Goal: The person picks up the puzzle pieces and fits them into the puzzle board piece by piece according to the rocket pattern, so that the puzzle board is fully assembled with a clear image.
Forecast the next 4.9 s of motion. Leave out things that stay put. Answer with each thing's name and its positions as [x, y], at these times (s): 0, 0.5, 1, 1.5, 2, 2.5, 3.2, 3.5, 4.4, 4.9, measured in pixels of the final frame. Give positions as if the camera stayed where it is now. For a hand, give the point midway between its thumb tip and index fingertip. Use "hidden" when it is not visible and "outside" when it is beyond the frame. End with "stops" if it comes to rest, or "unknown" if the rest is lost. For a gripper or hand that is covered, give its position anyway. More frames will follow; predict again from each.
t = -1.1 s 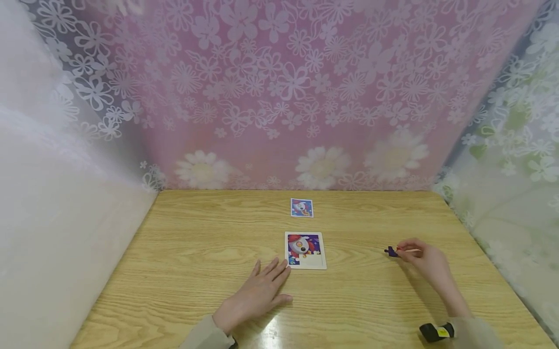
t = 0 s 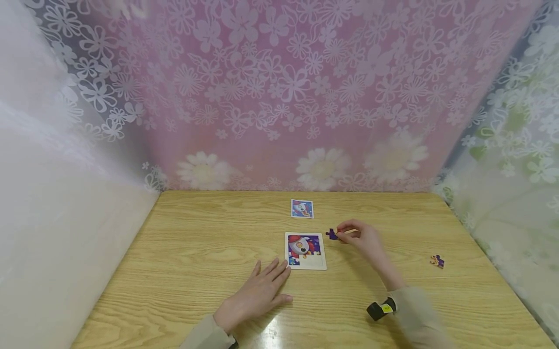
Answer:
dark blue puzzle piece: [333, 234] [307, 249] [303, 259] stops
right hand: [343, 231] [319, 246] [313, 254] [312, 257] [309, 258] [322, 244] [376, 234] [414, 239] [440, 260] [437, 259]

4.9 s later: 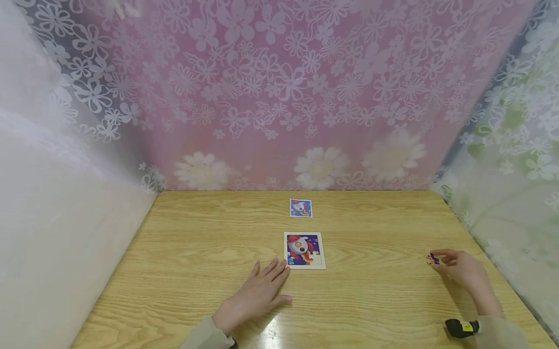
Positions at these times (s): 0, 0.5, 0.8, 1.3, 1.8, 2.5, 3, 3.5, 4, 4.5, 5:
orange and purple puzzle piece: [433, 259] [432, 259] [425, 249] [400, 239] [371, 237] [324, 248] [314, 256] [315, 257] [315, 258] [314, 259] hidden
right hand: [436, 257] [439, 252] [432, 243] [408, 234] [379, 232] [333, 242] [321, 251] [320, 253] stops

